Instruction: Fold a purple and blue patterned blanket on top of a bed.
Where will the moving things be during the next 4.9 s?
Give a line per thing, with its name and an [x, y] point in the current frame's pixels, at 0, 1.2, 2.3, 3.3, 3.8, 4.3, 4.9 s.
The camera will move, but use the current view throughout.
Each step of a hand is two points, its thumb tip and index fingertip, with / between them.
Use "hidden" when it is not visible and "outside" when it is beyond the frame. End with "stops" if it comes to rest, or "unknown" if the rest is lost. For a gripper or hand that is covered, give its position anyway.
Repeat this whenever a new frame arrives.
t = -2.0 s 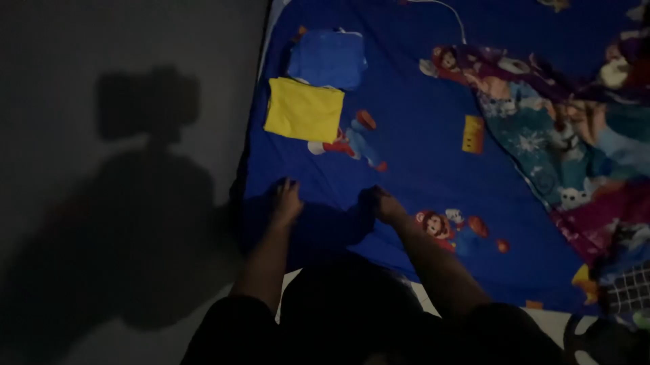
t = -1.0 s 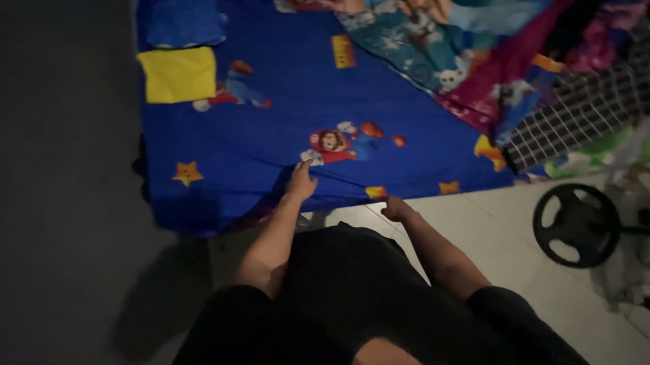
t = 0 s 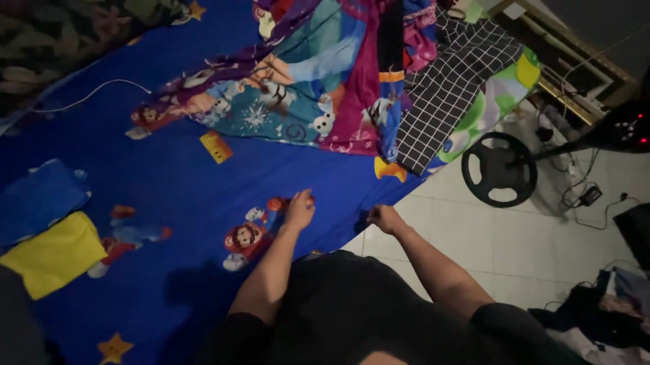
purple and blue Frozen blanket: [315, 81] [315, 81] [320, 33] [331, 9] outside outside [312, 16]
black garment with orange band: [391, 43] [391, 43] [357, 28] [325, 104] [273, 123] [260, 117] [245, 129]
left hand: [313, 205]/[312, 190] [347, 100]/[343, 106] [348, 59]/[338, 69] [312, 96]/[310, 91] [240, 112]/[244, 109] [237, 128]/[235, 122] [287, 130]/[283, 132]
right hand: [367, 220]/[368, 217] [420, 37]/[421, 32] [366, 29]/[371, 35] [388, 54]/[389, 54] [383, 19]/[386, 4] [364, 33]/[360, 13] [335, 5]/outside

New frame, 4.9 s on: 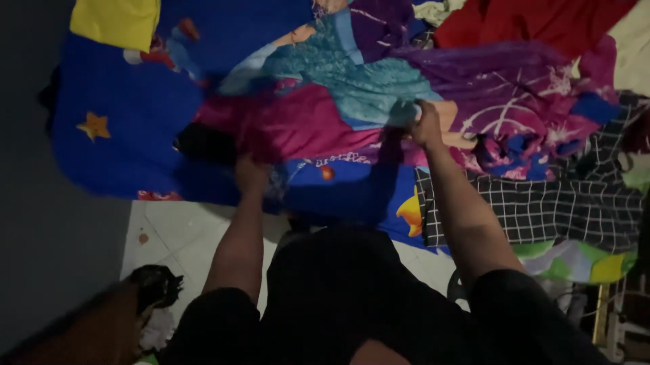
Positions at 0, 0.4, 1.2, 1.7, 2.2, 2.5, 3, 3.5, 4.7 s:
purple and blue Frozen blanket: [386, 101] [378, 89] [374, 92] [381, 88] [330, 42] [349, 73] [349, 73] [355, 140] [368, 176]
black garment with orange band: [205, 142] [205, 142] [205, 142] [237, 96] [195, 72] [252, 164] stops
left hand: [262, 160]/[260, 156] [275, 159]/[258, 157] [262, 154]/[257, 153] [167, 38]/[176, 35] outside [230, 74]/[220, 52] [302, 130]/[302, 119] [307, 221]/[309, 200] [304, 272]/[305, 269]
right hand: [407, 117]/[413, 98] [413, 76]/[418, 44] [423, 117]/[422, 116] [412, 6]/[410, 4] outside [415, 53]/[423, 44] [413, 138]/[412, 135] [424, 178]/[422, 168] [386, 240]/[390, 240]

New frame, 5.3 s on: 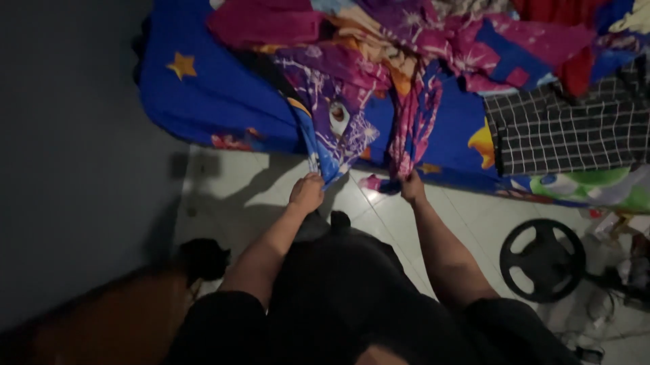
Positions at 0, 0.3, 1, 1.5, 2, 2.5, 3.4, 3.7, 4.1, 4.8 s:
purple and blue Frozen blanket: [376, 51] [366, 55] [369, 51] [372, 46] [350, 29] [327, 40] outside outside outside outside
left hand: [322, 189]/[322, 188] [312, 195]/[312, 190] [303, 158]/[305, 138] [305, 102]/[304, 84] [301, 73]/[296, 66] [292, 65]/[288, 68] outside outside outside [303, 62]/[302, 49]
right hand: [396, 170]/[403, 168] [396, 166]/[405, 160] [385, 134]/[392, 127] [394, 91]/[402, 82] [396, 25]/[398, 25] [380, 43]/[388, 39] outside outside outside [362, 97]/[366, 84]

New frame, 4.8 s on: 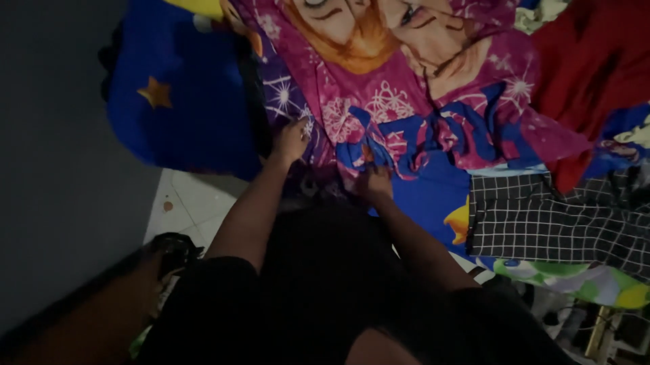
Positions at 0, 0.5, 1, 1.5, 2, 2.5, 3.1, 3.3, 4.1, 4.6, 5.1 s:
purple and blue Frozen blanket: [391, 81] [385, 109] [359, 139] [369, 149] [369, 149] [359, 146] [373, 134] [383, 132] [405, 124] [414, 127] [400, 135]
left hand: [307, 133]/[309, 118] [328, 159]/[324, 160] [296, 203]/[282, 194] [294, 224]/[285, 208] [314, 209]/[311, 195] [326, 208]/[326, 196] [314, 200]/[311, 198] [308, 174]/[304, 180] [320, 175]/[316, 172] [349, 186]/[338, 186] [345, 214]/[342, 211]
right hand: [361, 177]/[367, 163] [312, 199]/[317, 187] [280, 240]/[279, 227] [304, 267]/[309, 257] [343, 242]/[347, 233] [393, 228]/[396, 220] [452, 181]/[464, 172] [465, 170]/[463, 166] [418, 178]/[412, 170] [378, 174]/[365, 165] [374, 176]/[371, 173]

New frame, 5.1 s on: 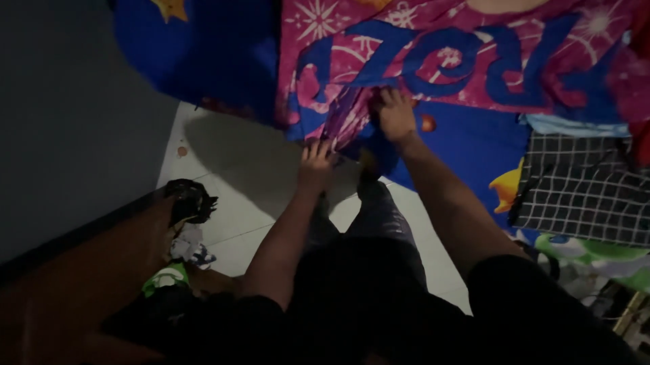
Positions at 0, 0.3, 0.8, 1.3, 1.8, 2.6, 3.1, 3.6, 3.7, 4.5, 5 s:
purple and blue Frozen blanket: [416, 56] [407, 74] [375, 98] [394, 59] [407, 11] outside outside outside outside outside outside
light blue cloth: [574, 127] [574, 127] [574, 127] [574, 127] [574, 127] [574, 127] [574, 127] [574, 127] [574, 127] [574, 127] [521, 92]
left hand: [338, 157]/[335, 153] [331, 174]/[335, 160] [324, 189]/[327, 183] [342, 146]/[344, 135] [346, 90]/[346, 71] [343, 63]/[335, 72] [325, 4]/[324, 10] outside outside [361, 88]/[361, 64] [363, 89]/[363, 72]
right hand: [381, 112]/[379, 109] [390, 138]/[384, 133] [346, 203]/[345, 194] [436, 160]/[442, 152] [541, 101]/[560, 93] [569, 85]/[577, 84] outside outside outside [477, 43]/[475, 40] [536, 129]/[544, 121]

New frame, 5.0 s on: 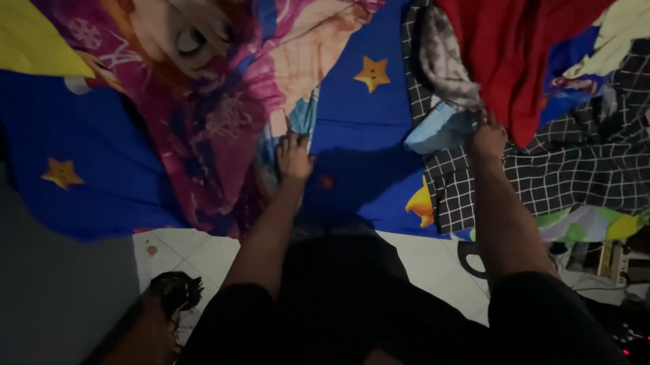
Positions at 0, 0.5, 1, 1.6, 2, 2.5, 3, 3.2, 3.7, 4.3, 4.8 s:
purple and blue Frozen blanket: [239, 86] [235, 100] [239, 101] [262, 95] [289, 81] [272, 102] [254, 106] [251, 112] [259, 119] [261, 113] [276, 104]
grey checkered cloth: [447, 63] [403, 79] [403, 79] [403, 79] [403, 79] [403, 79] hidden hidden hidden hidden hidden
left hand: [313, 153]/[307, 140] [330, 160]/[330, 153] [301, 188]/[300, 170] [245, 183]/[239, 178] [211, 136]/[198, 128] [206, 167]/[190, 148] [276, 180]/[281, 154] [282, 181]/[290, 153] [278, 175]/[285, 148] [277, 178]/[279, 151] [271, 179]/[271, 151]
right hand: [473, 136]/[476, 126] [362, 114]/[361, 99] [350, 94]/[351, 95] [396, 88]/[393, 95] [397, 123]/[404, 123] [347, 173]/[351, 168] [372, 134]/[381, 116] [355, 129]/[365, 113] [381, 136]/[389, 144] [384, 178]/[385, 180] [385, 193]/[384, 192]

